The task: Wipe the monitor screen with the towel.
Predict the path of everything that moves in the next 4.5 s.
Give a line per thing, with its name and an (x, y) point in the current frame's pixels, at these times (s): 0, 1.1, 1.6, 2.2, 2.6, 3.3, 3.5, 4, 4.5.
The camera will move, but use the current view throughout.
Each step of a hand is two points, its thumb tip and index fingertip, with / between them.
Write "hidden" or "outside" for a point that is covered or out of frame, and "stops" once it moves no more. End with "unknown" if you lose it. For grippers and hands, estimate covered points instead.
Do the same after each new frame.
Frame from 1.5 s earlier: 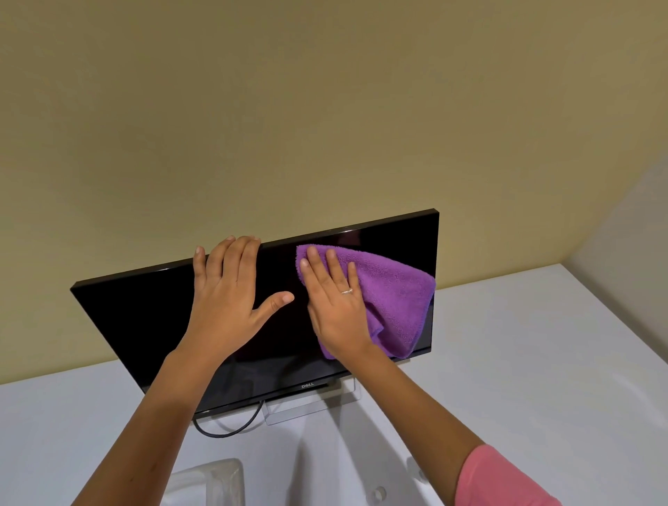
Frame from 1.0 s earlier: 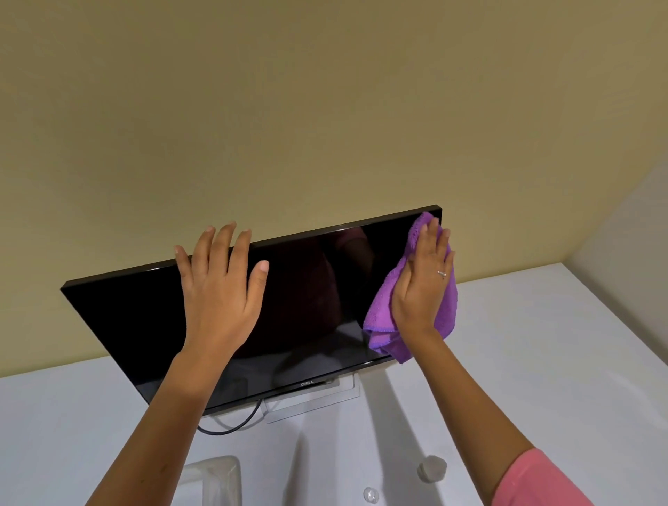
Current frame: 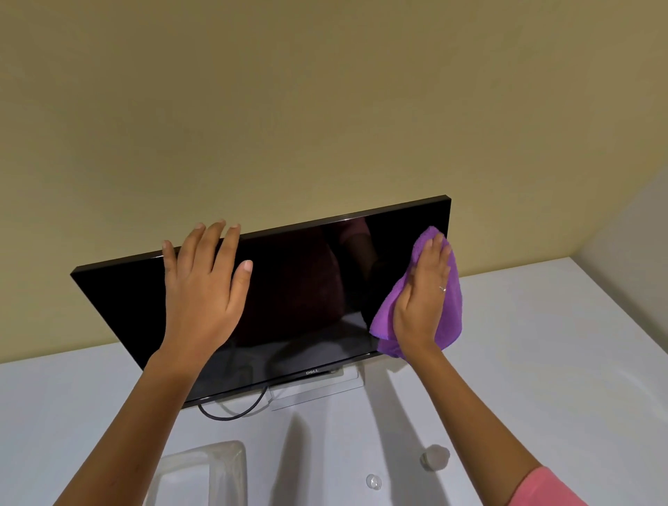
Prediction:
purple towel: (420, 297) (375, 314) (297, 344) (269, 332) (217, 365) (235, 361) (225, 366) (251, 394) (310, 393)
left hand: (238, 260)/(226, 228) (149, 286)/(151, 248) (137, 292)/(146, 250) (103, 287)/(134, 248) (98, 289)/(134, 249) (101, 300)/(134, 251) (97, 303)/(132, 251) (99, 308)/(132, 254) (102, 308)/(133, 253)
right hand: (413, 284)/(430, 243) (329, 295)/(336, 262) (256, 339)/(248, 304) (228, 306)/(240, 270) (163, 360)/(139, 333) (208, 344)/(181, 311) (182, 379)/(148, 353) (213, 422)/(175, 397) (280, 397)/(258, 366)

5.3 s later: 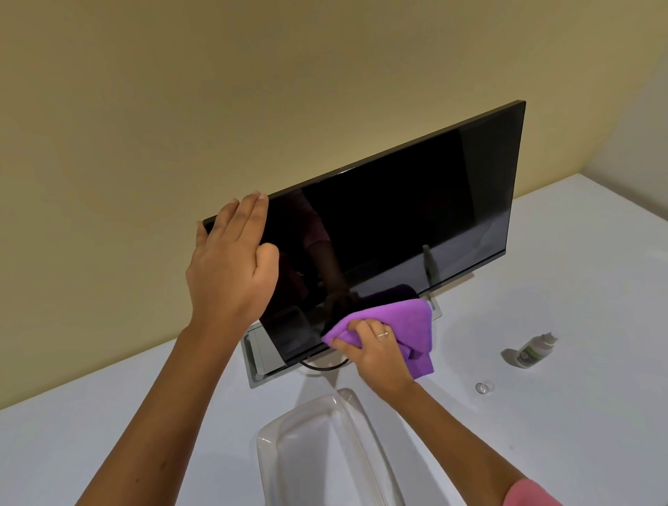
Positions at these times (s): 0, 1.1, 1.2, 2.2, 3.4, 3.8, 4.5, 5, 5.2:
purple towel: (388, 332) (373, 272) (372, 264) (347, 268) (325, 333) (418, 289) (409, 297) (476, 262) (482, 259)
left hand: (256, 245)/(261, 195) (254, 247)/(259, 195) (254, 244)/(259, 194) (255, 244)/(259, 194) (254, 251)/(259, 197) (253, 252)/(261, 198) (311, 207)/(301, 178) (330, 193)/(318, 171) (330, 191)/(318, 170)
right hand: (340, 358)/(337, 330) (312, 276)/(318, 240) (311, 265)/(316, 229) (293, 260)/(301, 223) (328, 295)/(364, 280) (433, 248)/(457, 241) (412, 262)/(437, 248) (487, 226)/(506, 218) (491, 223)/(511, 216)

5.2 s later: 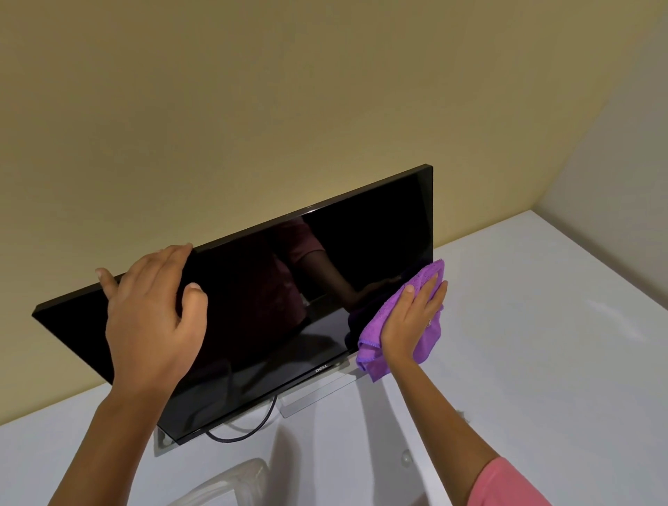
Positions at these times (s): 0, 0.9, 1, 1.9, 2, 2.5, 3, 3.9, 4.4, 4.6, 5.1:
purple towel: (403, 323) (410, 275) (405, 305) (365, 273) (343, 288) (384, 304) (361, 267) (409, 252) (393, 333) (383, 345) (417, 377)
left hand: (185, 285)/(187, 250) (182, 297)/(184, 256) (179, 297)/(184, 256) (179, 301)/(183, 251) stops
right hand: (412, 286)/(436, 276) (394, 241)/(426, 222) (401, 263)/(431, 250) (306, 261)/(319, 225) (276, 288)/(282, 250) (348, 288)/(357, 256) (314, 238)/(328, 203) (400, 209)/(421, 183) (411, 301)/(437, 294) (395, 317)/(420, 306) (432, 316)/(433, 315)

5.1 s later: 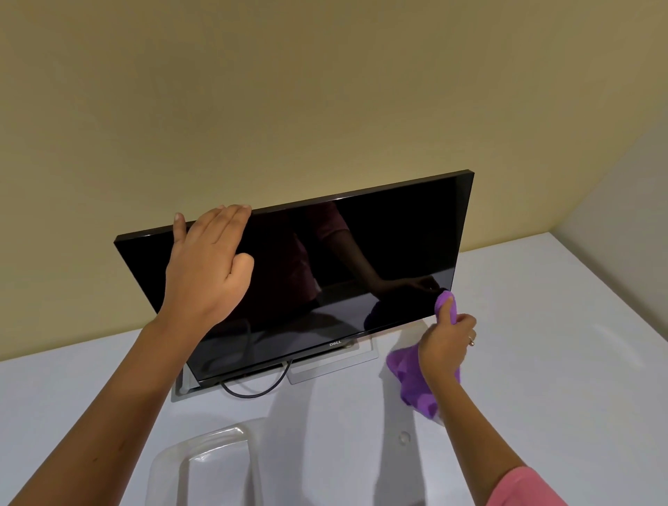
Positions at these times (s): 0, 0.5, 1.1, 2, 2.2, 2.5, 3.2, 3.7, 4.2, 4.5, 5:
purple towel: (423, 365) (448, 360) (446, 357) (394, 377) (377, 380) (324, 399) (270, 407) (256, 409) (236, 427) (233, 419) (186, 488)
left hand: (236, 253)/(244, 209) (236, 254)/(243, 210) (239, 254)/(245, 212) (236, 253)/(244, 209) (231, 255)/(239, 210) (181, 270)/(192, 223) (127, 285)/(137, 227) (131, 284)/(139, 228) (128, 285)/(134, 230) (126, 353)/(110, 303) (118, 474)/(174, 446)
right hand: (445, 310)/(446, 311) (451, 328)/(449, 314) (444, 324)/(439, 310) (369, 345)/(369, 335) (345, 357)/(343, 344) (296, 375)/(291, 353) (227, 395)/(219, 374) (207, 392)/(203, 378) (257, 379)/(243, 362) (257, 363)/(254, 352) (229, 395)/(213, 379)

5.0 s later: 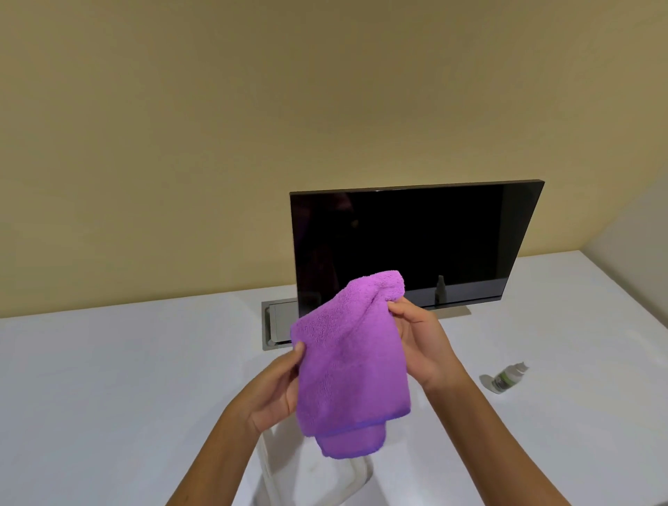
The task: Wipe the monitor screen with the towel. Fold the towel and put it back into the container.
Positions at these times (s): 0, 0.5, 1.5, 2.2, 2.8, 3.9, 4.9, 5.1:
purple towel: (351, 365) (316, 385) (333, 348) (338, 400) (338, 375) (337, 380) (298, 466) (304, 468)
clear plastic container: (311, 467) (311, 467) (311, 467) (311, 467) (311, 467) (311, 467) (311, 467) (306, 439)
left hand: (311, 345)/(327, 346) (283, 332)/(289, 335) (285, 353)/(285, 349) (320, 366)/(336, 369) (335, 357)/(328, 337) (331, 385)/(292, 320) (269, 462)/(260, 429) (269, 462)/(265, 430)
right hand: (380, 306)/(371, 292) (365, 374)/(369, 342) (383, 328)/(379, 317) (369, 322)/(355, 315) (346, 358)/(344, 336) (352, 350)/(348, 336) (314, 461)/(304, 440) (322, 462)/(330, 428)

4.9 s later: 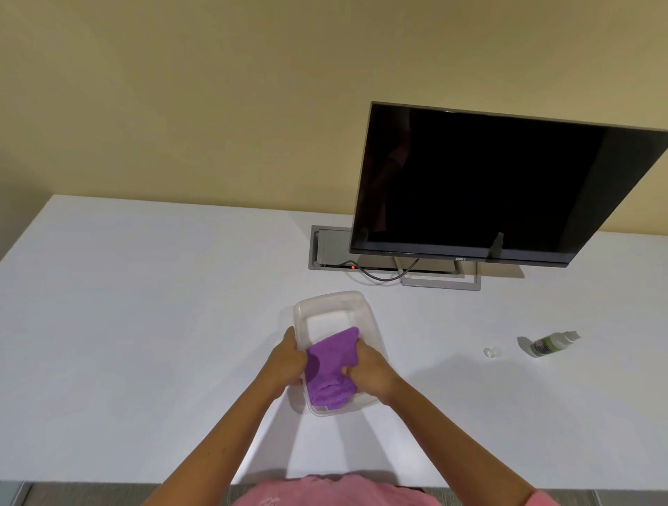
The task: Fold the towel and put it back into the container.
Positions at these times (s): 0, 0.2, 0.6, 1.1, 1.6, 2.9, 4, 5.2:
purple towel: (332, 368) (335, 372) (341, 373) (344, 371) (350, 370) stops
clear plastic container: (337, 349) (338, 351) (342, 351) (347, 348) (352, 345) (369, 348) stops
small spray bottle: (553, 343) (553, 343) (553, 343) (553, 343) (553, 343) (553, 343) (558, 343) (573, 330)
small clear bottle cap: (488, 352) (488, 352) (488, 352) (488, 352) (488, 352) (492, 354) (451, 355) (521, 315)
left hand: (307, 358)/(302, 331) (307, 358)/(306, 333) (313, 354)/(309, 332) (307, 342)/(307, 321) (320, 328)/(308, 302) (497, 359)/(495, 342) (453, 352)/(452, 357) (534, 322)/(535, 310)
right hand: (346, 367)/(339, 349) (353, 371)/(363, 345) (329, 385)/(342, 349) (326, 390)/(344, 344) (376, 337)/(380, 329) (502, 350)/(499, 354) (538, 347)/(544, 339) (560, 339)/(547, 317)

